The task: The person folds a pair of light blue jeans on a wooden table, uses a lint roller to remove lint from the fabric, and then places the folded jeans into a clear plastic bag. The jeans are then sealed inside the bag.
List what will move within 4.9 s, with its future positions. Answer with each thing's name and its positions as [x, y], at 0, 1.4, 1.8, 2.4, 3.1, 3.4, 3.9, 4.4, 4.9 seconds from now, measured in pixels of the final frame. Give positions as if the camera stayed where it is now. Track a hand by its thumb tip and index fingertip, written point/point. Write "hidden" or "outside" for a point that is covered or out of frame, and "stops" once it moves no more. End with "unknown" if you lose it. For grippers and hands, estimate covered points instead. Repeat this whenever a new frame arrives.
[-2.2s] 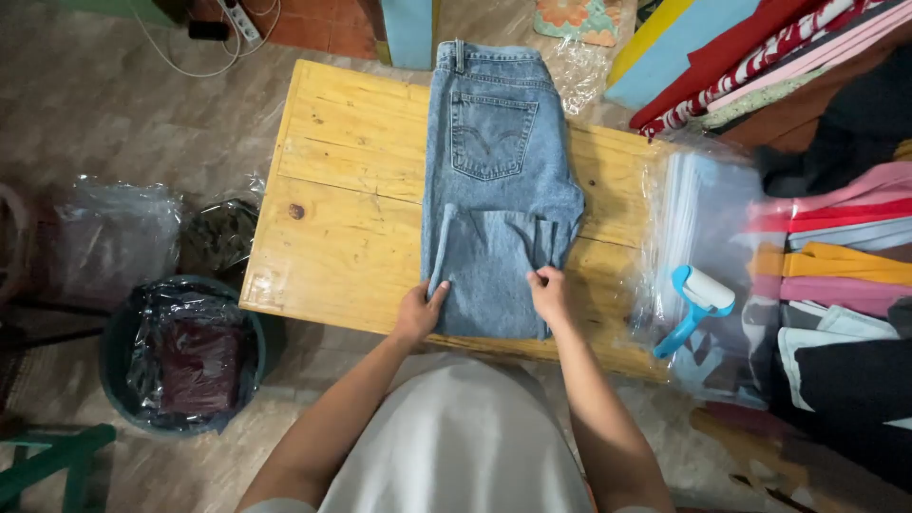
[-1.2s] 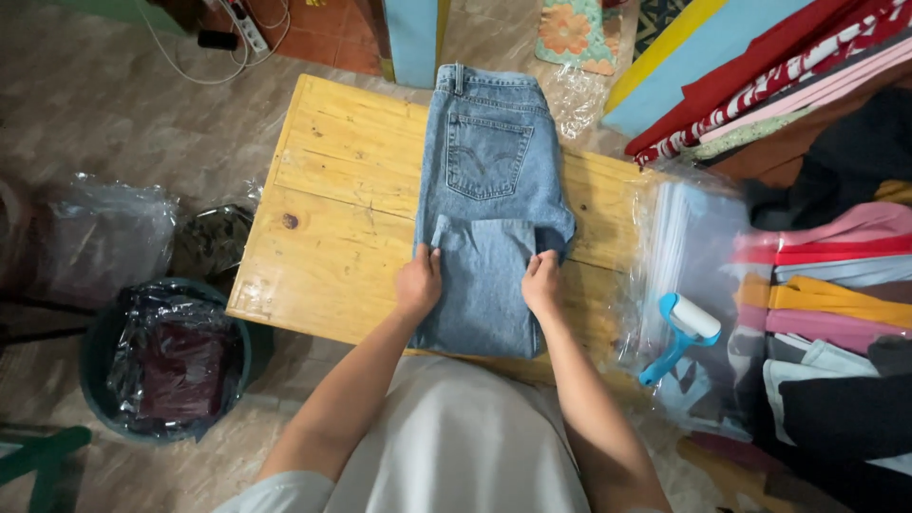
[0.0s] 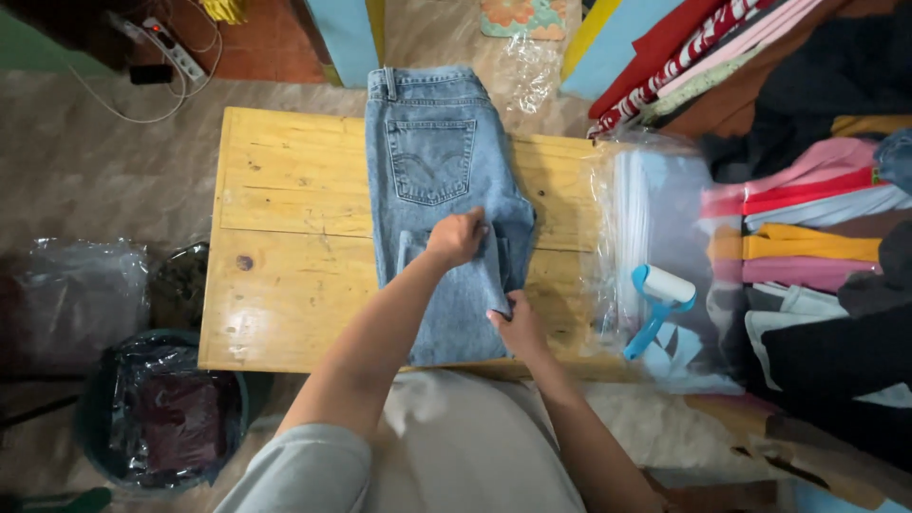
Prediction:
blue and white lint roller: [658, 302] [658, 302] [658, 302] [658, 302] [676, 277] [481, 316] [468, 241] [489, 330] [445, 279]
left hand: [482, 232]/[476, 228] [434, 336]/[419, 300] [434, 333]/[414, 293] [404, 330]/[372, 304] [428, 300]/[419, 261] [446, 355]/[441, 312] [428, 352]/[424, 319] [415, 342]/[413, 313] [410, 343]/[393, 299]
right hand: [491, 313]/[506, 301] [487, 238]/[488, 239] [426, 324]/[428, 285] [594, 309]/[641, 295] [660, 314]/[677, 305] [484, 358]/[502, 332] [462, 270]/[481, 260] [492, 367]/[504, 353] [447, 311]/[458, 298]

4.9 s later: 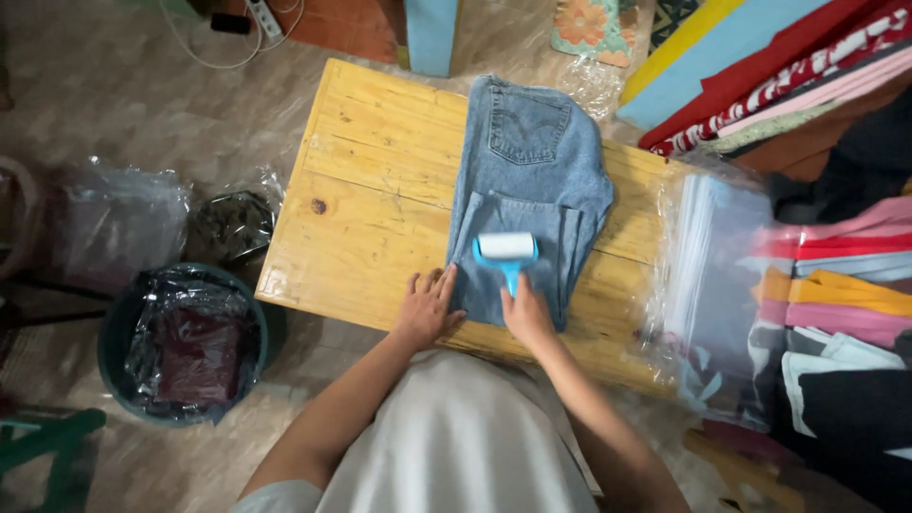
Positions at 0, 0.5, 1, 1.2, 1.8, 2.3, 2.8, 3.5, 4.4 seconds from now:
blue and white lint roller: [507, 259] [484, 226] [533, 332] [667, 299] [704, 306] stops
left hand: [462, 315]/[454, 268] [463, 317]/[447, 263] [479, 339]/[484, 290] [461, 324]/[479, 293] [464, 316]/[478, 300] [474, 213]/[482, 195] [500, 201]/[495, 201] [480, 194]/[484, 190] [494, 189]/[480, 190]
right hand: [503, 291]/[515, 281] [478, 257]/[494, 242] [555, 367]/[558, 347] [654, 335]/[671, 328] [534, 260]/[560, 242] [542, 235]/[550, 232] [553, 236]/[556, 234] [562, 230]/[564, 231] [543, 252]/[557, 252]

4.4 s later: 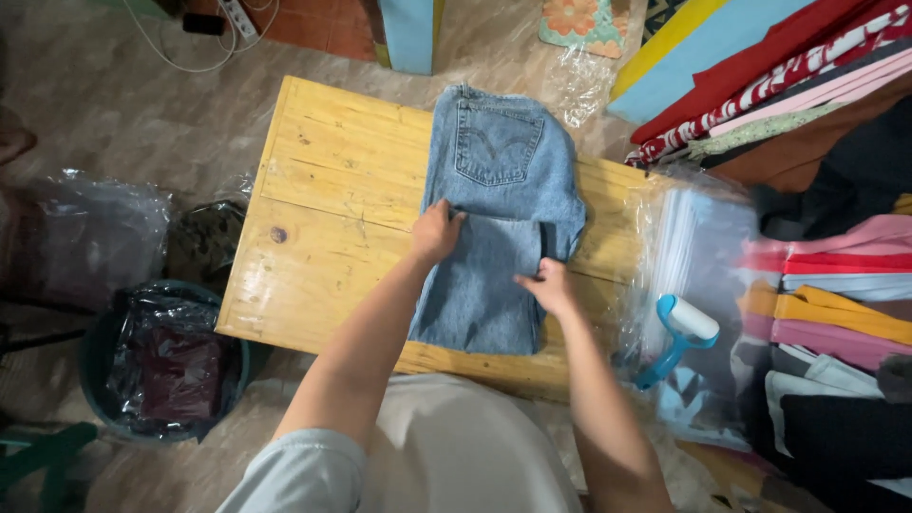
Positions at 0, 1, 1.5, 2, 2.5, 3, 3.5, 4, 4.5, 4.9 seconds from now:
light blue jeans: [497, 219] [496, 223] [491, 269] [493, 244] stops
left hand: [463, 215]/[449, 215] [475, 285]/[487, 242] [448, 328]/[464, 312] [413, 240]/[444, 270] [451, 295]/[446, 279] [441, 263]/[434, 279] stops
right hand: [516, 279]/[531, 278] [495, 356]/[481, 325] [502, 369]/[509, 356] [524, 230]/[541, 219] [530, 223]/[539, 209] [450, 301]/[465, 262] [502, 288]/[538, 259] [532, 261]/[562, 250] [541, 255]/[566, 243] [513, 259]/[560, 228]

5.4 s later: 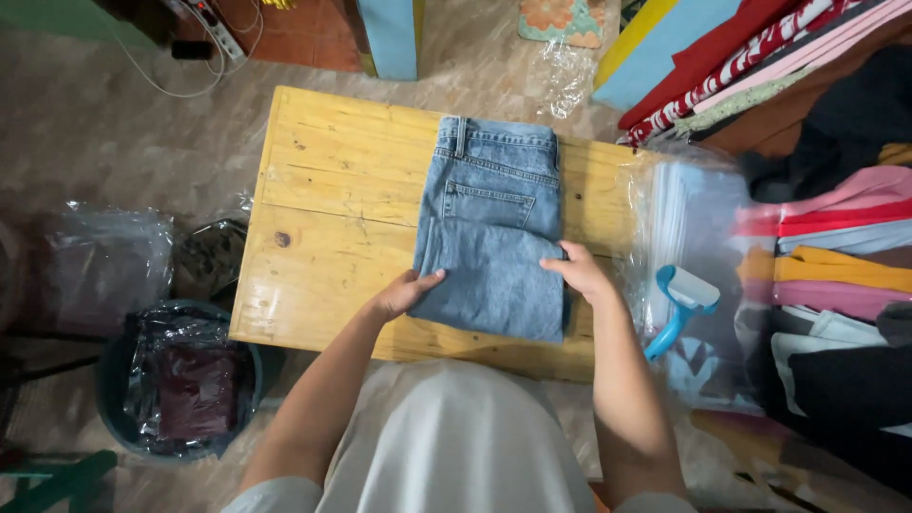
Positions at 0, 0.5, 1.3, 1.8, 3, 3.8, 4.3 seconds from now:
blue and white lint roller: [683, 302] [683, 302] [682, 288] [514, 282] [507, 253] [452, 236] [487, 322]
left hand: [457, 271]/[441, 283] [470, 288]/[470, 246] [480, 328]/[511, 297] [464, 309]/[445, 266] [464, 308]/[442, 264] [417, 287]/[424, 264] [414, 284]/[425, 264]
right hand: [539, 265]/[544, 253] [480, 281]/[489, 239] [670, 314]/[699, 301] [515, 307]/[529, 292] [510, 278]/[525, 263] [456, 260]/[468, 244] [500, 353]/[506, 331]

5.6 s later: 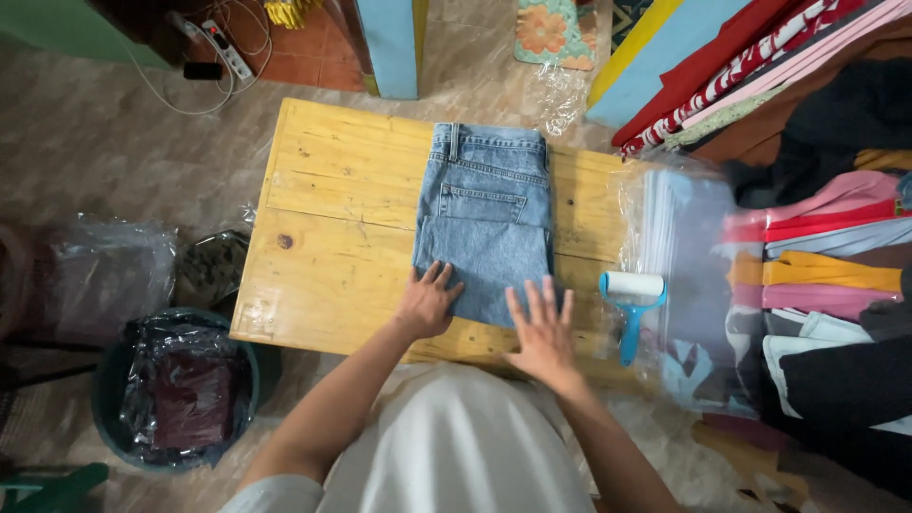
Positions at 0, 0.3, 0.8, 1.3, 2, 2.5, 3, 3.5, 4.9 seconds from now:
light blue jeans: [486, 225] [470, 268] [483, 264] [474, 240] [480, 245] [480, 233] stops
left hand: [448, 318]/[462, 287] [460, 333]/[461, 297] [418, 242]/[444, 264] [435, 258]/[426, 258] [426, 242]/[396, 238] [463, 241]/[453, 202] [455, 223]/[443, 187] [457, 219]/[441, 184] [458, 269]/[448, 230]
right hand: [503, 355]/[507, 290] [514, 367]/[501, 339] [526, 280]/[533, 257] [502, 197]/[518, 177] [478, 243]/[500, 209] [476, 236]/[498, 202] [446, 231]/[452, 196] [558, 202]/[584, 183] [623, 303]/[634, 305]

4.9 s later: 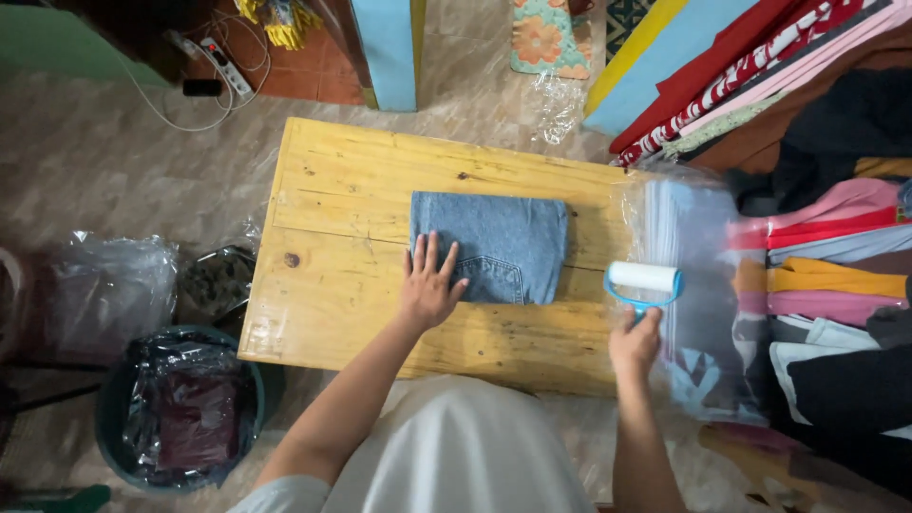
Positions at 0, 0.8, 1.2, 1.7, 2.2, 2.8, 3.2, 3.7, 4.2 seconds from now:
blue and white lint roller: [641, 292] [531, 206] [541, 290] [504, 216] [487, 283] [475, 279] [446, 295] [453, 210] [433, 310]
left hand: [468, 282]/[456, 244] [460, 279]/[445, 242] [458, 279]/[445, 242] [458, 277]/[443, 241] [454, 279]/[442, 242] [455, 286]/[442, 284] [450, 318]/[450, 328] [456, 222]/[454, 237] [433, 331]/[433, 348]
right hand: [632, 311]/[643, 313] [538, 214]/[543, 225] [546, 318]/[560, 313] [496, 235]/[505, 245] [481, 310]/[495, 315] [469, 311]/[485, 308] [479, 322]/[488, 296] [506, 306]/[524, 259] [506, 304]/[522, 261]

